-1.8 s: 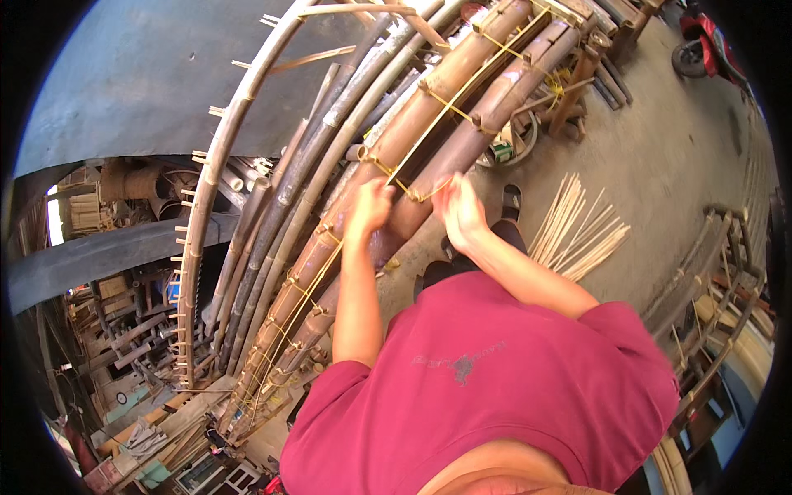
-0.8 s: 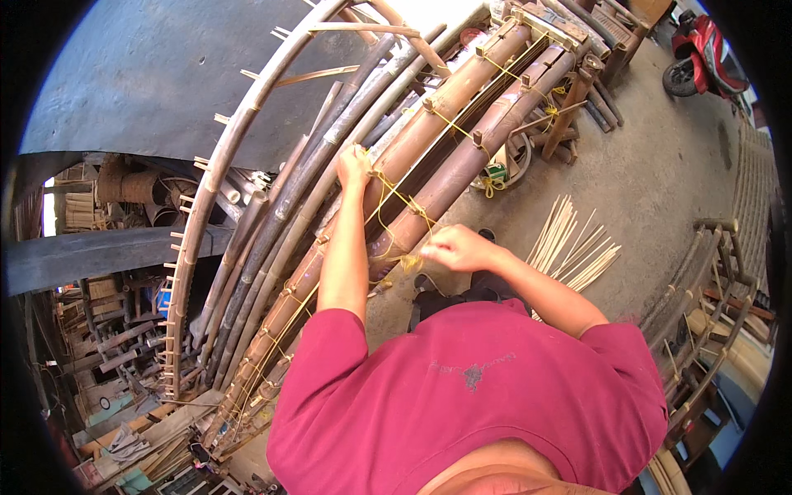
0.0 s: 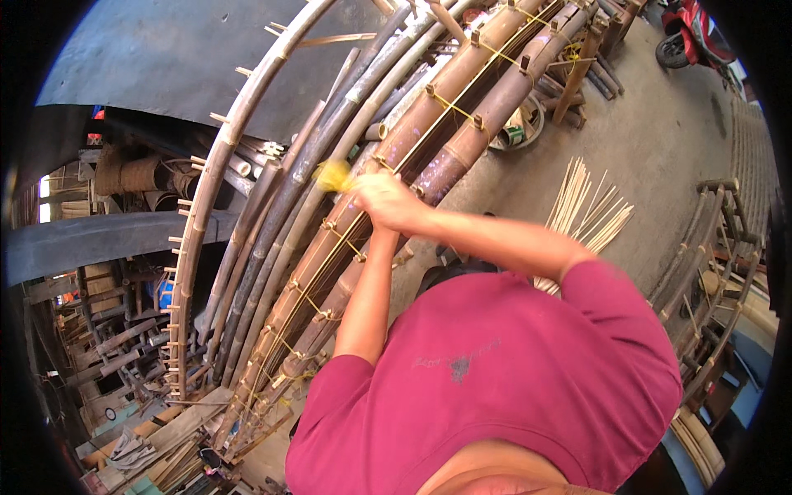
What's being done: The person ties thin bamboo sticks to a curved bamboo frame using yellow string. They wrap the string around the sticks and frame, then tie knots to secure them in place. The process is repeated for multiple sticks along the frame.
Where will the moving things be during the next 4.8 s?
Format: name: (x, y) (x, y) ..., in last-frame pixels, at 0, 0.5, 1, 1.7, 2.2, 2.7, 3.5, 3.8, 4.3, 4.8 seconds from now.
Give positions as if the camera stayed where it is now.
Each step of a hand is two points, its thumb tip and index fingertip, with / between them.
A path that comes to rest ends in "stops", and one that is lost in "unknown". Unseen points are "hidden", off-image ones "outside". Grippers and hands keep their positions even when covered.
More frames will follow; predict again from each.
yellow string 5: (386, 171) (413, 182) (403, 172) (404, 173) (404, 173) (404, 173) (404, 173) (404, 173) (404, 173) hidden
yellow string 6: (345, 241) (345, 241) (345, 241) (328, 239) (347, 241) (395, 176) stops
yellow string 7: (309, 301) (309, 301) (309, 301) (309, 301) (315, 293) (319, 285) (368, 212) stops
yellow string 8: hidden hidden hidden (279, 334) (279, 334) (279, 334) (314, 283) (335, 291) (342, 255) (373, 218)
left hand: (400, 178)/(394, 174) (396, 176)/(398, 179) (352, 139)/(346, 135) (347, 226)/(351, 220) (302, 180)/(310, 178) (297, 266)/(295, 260) (311, 280)/(315, 277) (310, 282)/(313, 278) (289, 231)/(292, 232) (298, 319)/(289, 310)
right hand: (369, 181)/(367, 191) (434, 240)/(451, 235) (410, 272)/(398, 261) (296, 224)/(310, 229) (440, 241)/(437, 253) (363, 311)/(352, 324) (288, 319)/(304, 327) (327, 387)/(341, 379) (353, 349)/(361, 338) (304, 332)/(296, 336)

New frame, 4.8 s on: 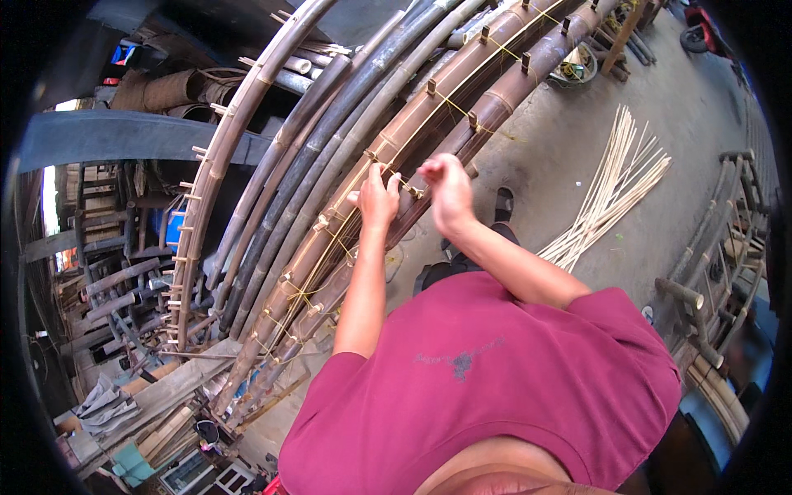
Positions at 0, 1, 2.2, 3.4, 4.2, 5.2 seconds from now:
yellow string 9: (396, 177) (391, 178) (352, 233) (373, 215) (340, 246) (340, 246)
yellow string 10: (339, 241) (339, 241) (339, 241) (339, 241) (328, 234) (366, 213)
left hand: (398, 177)/(383, 169) (351, 129)/(352, 130) (211, 300)/(222, 302) (375, 405)/(371, 407) (333, 238)/(326, 224) (309, 198)/(308, 195)
right hand: (436, 159)/(420, 169) (426, 249)/(442, 244) (562, 351)/(568, 347) (408, 278)/(415, 276) (292, 260)/(301, 241) (377, 297)/(375, 288)

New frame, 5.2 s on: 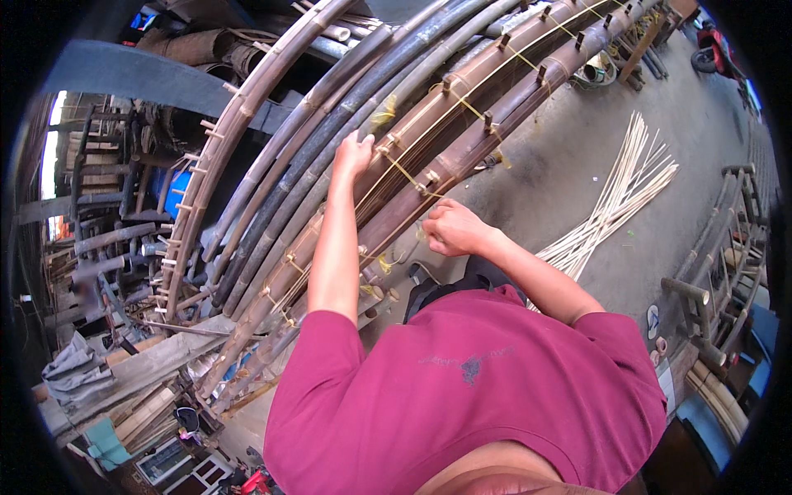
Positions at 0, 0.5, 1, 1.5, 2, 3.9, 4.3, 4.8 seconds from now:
yellow string 10: (405, 172) (339, 224) (331, 221) (350, 234) (360, 214) (344, 227) stops
yellow string 12: (277, 306) (277, 306) (277, 306) (277, 306) hidden (281, 302) (269, 306) (290, 323)
left hand: (363, 132)/(358, 132) (355, 223)/(344, 219) (345, 218)/(346, 215) (323, 201)/(333, 203) (296, 184)/(290, 176) (269, 275)/(271, 270) (301, 293)/(298, 284) (286, 297)/(291, 295)
right hand: (434, 237)/(432, 229) (344, 236)/(338, 233) (286, 195)/(309, 168) (365, 290)/(386, 290) (383, 285)/(384, 273) (342, 303)/(333, 310) (239, 334)/(247, 332) (298, 351)/(313, 346)

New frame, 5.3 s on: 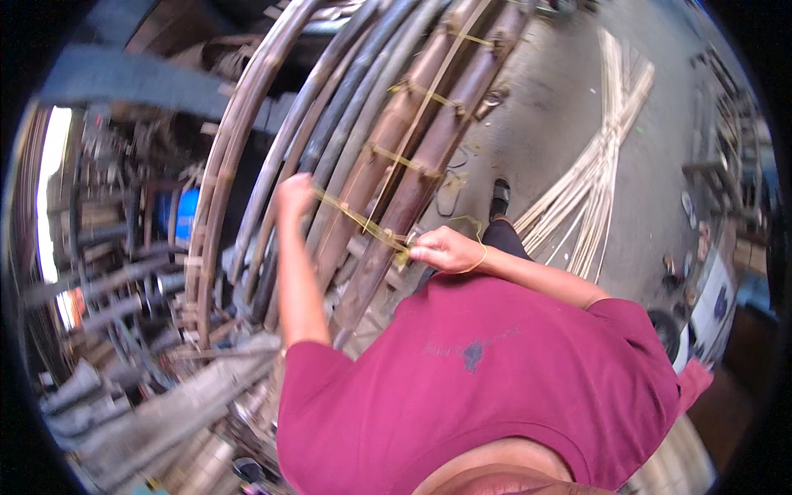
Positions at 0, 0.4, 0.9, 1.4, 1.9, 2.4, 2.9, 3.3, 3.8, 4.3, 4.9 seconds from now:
thin bamboo stick: hidden hidden hidden (587, 168) (649, 71) outside outside outside outside outside outside
left hand: (303, 176)/(301, 174) (166, 171)/(161, 168) (580, 175)/(578, 165) (591, 186)/(587, 179) (592, 98)/(584, 94) outside/(525, 3) (472, 1)/(467, 8) outside outside outside outside
right hand: (420, 248)/(431, 258) (477, 202)/(468, 216) (568, 162)/(565, 166) (589, 163)/(589, 169) (649, 70)/(645, 71) outside outside/(544, 2) outside outside outside outside

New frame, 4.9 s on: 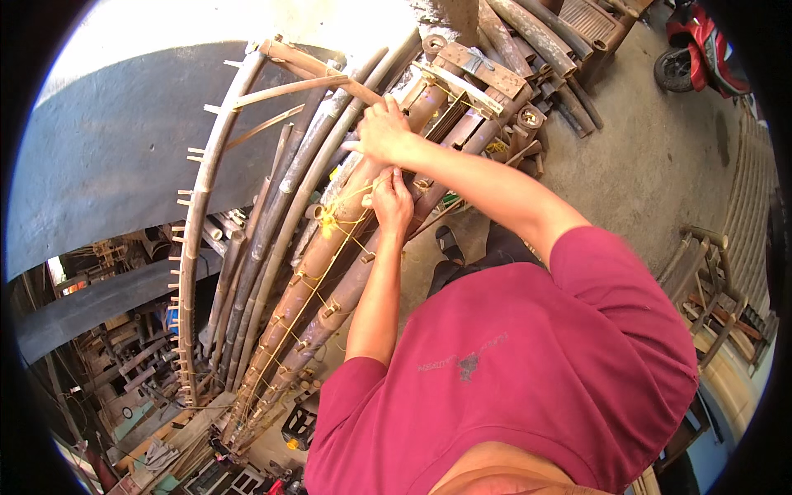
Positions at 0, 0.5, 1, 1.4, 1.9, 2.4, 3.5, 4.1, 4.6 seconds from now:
yellow string 1: (453, 99) (453, 99) (454, 108) (428, 123) (458, 103) stops
yellow string 2: (359, 196) (413, 182) (395, 167) stops
left hand: (395, 172)/(396, 170) (366, 142)/(374, 141) (421, 111)/(416, 112) (448, 112)/(446, 114) (403, 60)/(414, 62) (320, 167)/(312, 164) (302, 190)/(307, 190) (325, 281)/(321, 272) (317, 281)/(321, 277)
right hand: (347, 164)/(362, 151) (436, 243)/(454, 242) (506, 133)/(498, 132) (391, 102)/(400, 96) (491, 178)/(503, 182) (421, 263)/(415, 257) (383, 300)/(396, 293) (280, 323)/(287, 321) (319, 353)/(328, 344)

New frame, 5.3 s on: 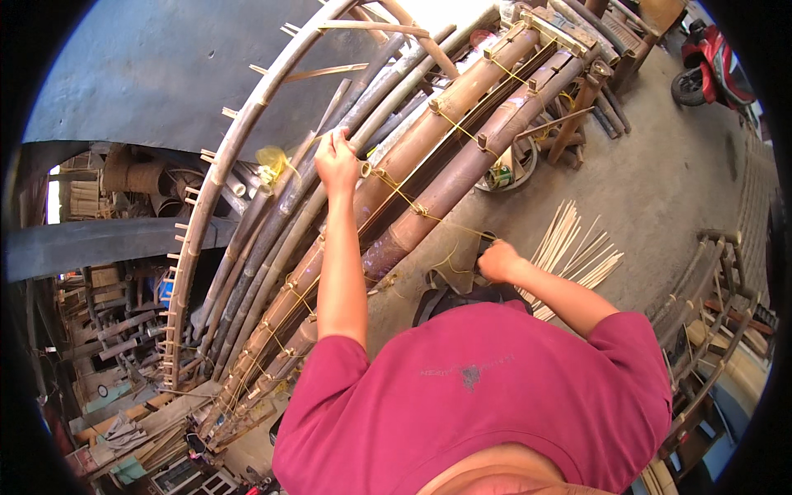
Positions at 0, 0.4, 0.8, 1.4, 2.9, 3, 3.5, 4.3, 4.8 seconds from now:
yellow string 5: (341, 258) (341, 258) (299, 288) (342, 264) (329, 269) (329, 269) (329, 269) (329, 269) hidden
yellow string 6: (302, 298) (302, 298) (302, 298) hidden (294, 315) (301, 309) (335, 270) stops
yellow string 7: hidden hidden hidden hidden hidden hidden (276, 342) (300, 310) (300, 310)
yellow string 8: hidden hidden hidden hidden hidden hidden (272, 369) (289, 336) (296, 318)
left hand: (341, 135)/(349, 135) (321, 194)/(319, 193) (346, 245)/(342, 240) (304, 213)/(316, 213) (283, 242)/(286, 239) (282, 239)/(285, 235) (260, 322)/(261, 315) (266, 323)/(272, 319) (243, 312)/(245, 306)
right hand: (490, 271)/(496, 268) (397, 303)/(394, 308) (296, 281)/(304, 270) (359, 308)/(377, 306) (331, 348)/(344, 344) (332, 343)/(345, 340) (307, 350)/(304, 348) (301, 380)/(315, 379) (294, 397)/(291, 387)

